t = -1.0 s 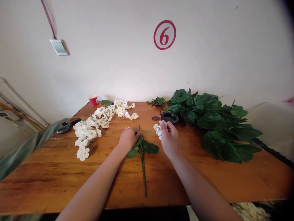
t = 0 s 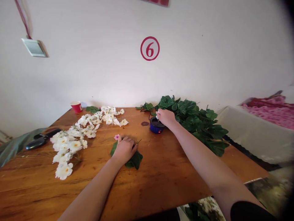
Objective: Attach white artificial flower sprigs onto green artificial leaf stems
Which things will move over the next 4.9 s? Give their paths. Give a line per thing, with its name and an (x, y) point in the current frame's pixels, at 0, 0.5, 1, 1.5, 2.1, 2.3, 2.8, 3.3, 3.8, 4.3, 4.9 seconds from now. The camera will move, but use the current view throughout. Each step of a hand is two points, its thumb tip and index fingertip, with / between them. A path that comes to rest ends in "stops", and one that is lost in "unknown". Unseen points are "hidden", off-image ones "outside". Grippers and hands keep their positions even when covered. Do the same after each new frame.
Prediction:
green artificial leaf stem: (130, 157) (129, 157) (129, 158) (132, 160) (133, 159) (133, 160) (133, 159) (131, 159) (131, 160) (131, 160) (126, 164)
white artificial flower sprig: (158, 115) (158, 115) (153, 135) (155, 139) (156, 139) (156, 139) (155, 140) (155, 146) (154, 148) (153, 148) (150, 144)
left hand: (137, 145)/(134, 149) (136, 145)/(133, 149) (139, 148)/(135, 150) (141, 148)/(138, 152) (142, 148)/(138, 152) (142, 148)/(138, 152) (142, 148)/(139, 151) (140, 149)/(138, 152) (139, 150)/(138, 153) (140, 150)/(138, 153) (138, 151)/(134, 152)
right hand: (157, 112)/(159, 114) (158, 112)/(161, 115) (154, 127)/(159, 134) (155, 131)/(158, 138) (155, 131)/(158, 137) (155, 132)/(158, 137) (154, 132)/(156, 136) (152, 147)/(151, 139) (149, 147)/(152, 149) (148, 145)/(151, 148) (120, 129)/(119, 126)

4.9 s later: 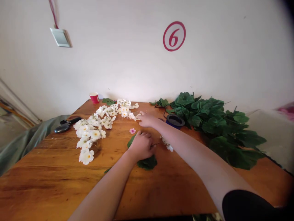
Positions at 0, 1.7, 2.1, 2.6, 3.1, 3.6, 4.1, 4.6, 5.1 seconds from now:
green artificial leaf stem: (145, 158) (157, 157) (157, 157) (157, 157) (157, 157) (157, 157) (151, 156) (149, 158) (151, 150)
white artificial flower sprig: (168, 145) (168, 145) (168, 145) (168, 145) (168, 145) (168, 145) (168, 145) (168, 145) (168, 134)
white artificial flower sprig: (138, 117) (158, 135) (157, 141) (154, 141) (155, 137) (182, 114) (178, 115) (182, 111) (173, 133)
left hand: (155, 146)/(151, 147) (164, 140)/(164, 123) (159, 136)/(164, 129) (155, 133)/(156, 131) (148, 131)/(150, 128) (155, 139)/(151, 140) (152, 142)/(152, 144) (150, 143)/(149, 144) (153, 140)/(152, 142)
right hand: (137, 122)/(135, 119) (163, 127)/(159, 132) (160, 131)/(155, 133) (162, 135)/(153, 135) (166, 133)/(168, 138) (183, 111)/(187, 113) (178, 114)/(180, 116) (183, 109)/(186, 112) (177, 127)/(179, 131)

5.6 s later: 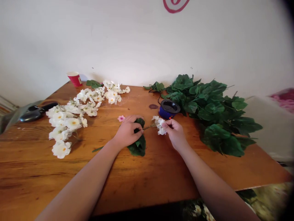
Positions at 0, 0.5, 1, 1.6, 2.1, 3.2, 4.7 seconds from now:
green artificial leaf stem: (137, 141) (137, 142) (137, 142) (138, 142) (139, 143) (137, 135) (148, 163)
white artificial flower sprig: (162, 127) (161, 127) (161, 128) (159, 134) (159, 134) (162, 133) (161, 144)
left hand: (142, 131)/(142, 133) (142, 131)/(143, 133) (143, 132)/(144, 134) (142, 135)/(143, 137) (143, 136)/(143, 137) (131, 116)/(129, 114) unknown
right hand: (162, 123)/(165, 127) (162, 123)/(165, 127) (161, 125)/(163, 126) (156, 134)/(157, 139) (157, 135)/(155, 135) (163, 134)/(158, 132) (163, 133)/(163, 132)

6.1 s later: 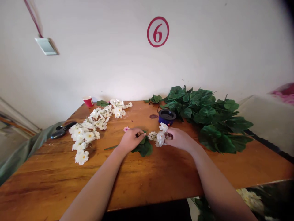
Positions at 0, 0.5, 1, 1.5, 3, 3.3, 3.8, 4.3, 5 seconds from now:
white artificial flower sprig: (128, 105) (128, 105) (122, 105) (131, 111) (148, 127) (152, 128) (148, 134) (149, 135) (147, 138)
left hand: (145, 134)/(143, 138) (144, 134)/(141, 138) (136, 134)/(137, 129) (133, 129)/(135, 125) (141, 129)/(143, 129) (149, 136)/(149, 131) (147, 132)/(148, 136) (150, 132)/(149, 131) (150, 134)/(150, 122)
right hand: (165, 139)/(166, 137) (125, 117)/(126, 117) (122, 111)/(122, 109) (130, 113)/(129, 111) (151, 122)/(145, 126) (151, 122)/(148, 126) (151, 123)/(145, 128) (151, 126)/(146, 128) (148, 128)/(144, 129)

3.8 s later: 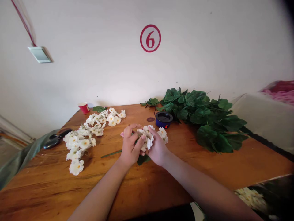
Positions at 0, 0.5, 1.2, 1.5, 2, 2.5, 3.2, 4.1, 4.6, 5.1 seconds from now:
white artificial flower sprig: (146, 138) (146, 139) (145, 142) (146, 140) (142, 143) (143, 144) (142, 143) (169, 107) (164, 114) (165, 111)
left hand: (143, 136)/(145, 140) (147, 137)/(146, 135) (147, 138)/(146, 126) (148, 137)/(150, 130) (143, 136)/(146, 137) (140, 135)/(145, 137) (142, 134)/(147, 138) (133, 131)/(134, 128) (136, 134)/(139, 132) (137, 133)/(141, 132)
right hand: (147, 127)/(141, 133) (147, 130)/(143, 132) (144, 132)/(141, 133) (146, 131)/(142, 133) (146, 132)/(138, 135) (145, 136)/(136, 135) (141, 138)/(138, 138) (169, 106)/(173, 108) (166, 113)/(167, 113) (167, 110)/(169, 110)

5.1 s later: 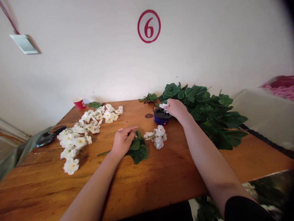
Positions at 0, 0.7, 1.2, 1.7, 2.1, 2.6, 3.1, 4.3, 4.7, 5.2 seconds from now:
white artificial flower sprig: (164, 107) (162, 105) (154, 127) (157, 128) (157, 129) (156, 129) (155, 128) (156, 132) (154, 131) (153, 129)
left hand: (134, 131)/(138, 129) (138, 133)/(141, 131) (138, 133)/(141, 132) (139, 138)/(143, 134) (144, 144)/(145, 140) (143, 136)/(141, 140) (144, 137)/(141, 141) (145, 142)/(142, 145) (145, 143)/(139, 146) (142, 137)/(140, 138)
right hand: (165, 106)/(167, 107) (163, 104)/(167, 106) (153, 127)/(162, 131) (156, 126)/(164, 130) (156, 127)/(163, 130) (155, 127)/(162, 131) (154, 127)/(161, 131) (149, 138)/(151, 140) (148, 138)/(153, 142) (147, 135)/(149, 137)

